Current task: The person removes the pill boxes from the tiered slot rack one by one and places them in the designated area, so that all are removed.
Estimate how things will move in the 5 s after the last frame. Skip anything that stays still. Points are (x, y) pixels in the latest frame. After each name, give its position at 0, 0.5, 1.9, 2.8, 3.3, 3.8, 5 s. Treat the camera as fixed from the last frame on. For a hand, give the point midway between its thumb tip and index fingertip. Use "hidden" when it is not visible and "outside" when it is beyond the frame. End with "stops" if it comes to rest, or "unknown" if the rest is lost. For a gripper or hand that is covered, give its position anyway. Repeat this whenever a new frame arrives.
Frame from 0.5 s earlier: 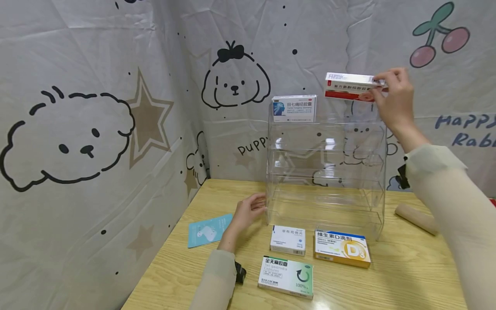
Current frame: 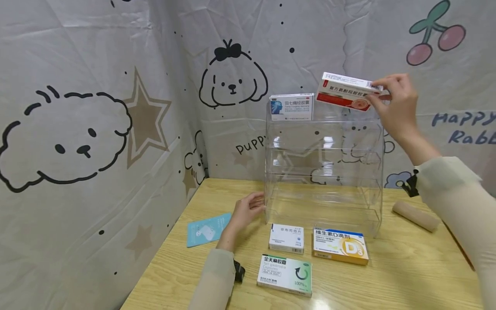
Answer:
red and white medicine box: (348, 92) (343, 127) (356, 248) (359, 285) (358, 284) (358, 286) (358, 288)
right hand: (368, 91) (365, 127) (379, 243) (375, 271) (372, 269) (369, 270) (372, 254)

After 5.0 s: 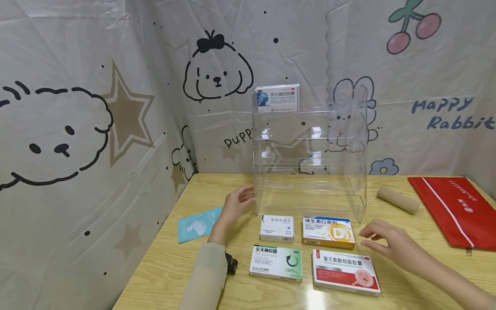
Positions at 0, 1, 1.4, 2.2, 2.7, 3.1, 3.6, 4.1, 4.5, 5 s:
white medicine box with blue head picture: (277, 98) (277, 98) (277, 98) (277, 98) (278, 99) (277, 99) (279, 98) (283, 87) (289, 86) (311, 108)
right hand: (357, 238) (327, 137) (314, 110) (299, 93) (291, 93) (290, 95) (292, 94) (299, 87) (306, 86) (331, 109)

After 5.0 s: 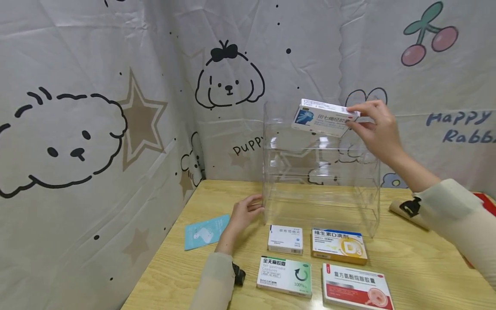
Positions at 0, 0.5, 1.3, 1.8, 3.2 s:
white medicine box with blue head picture: (324, 118) (361, 160) (411, 231) (426, 260) (421, 271)
right hand: (345, 119) (385, 162) (432, 226) (442, 252) (428, 256)

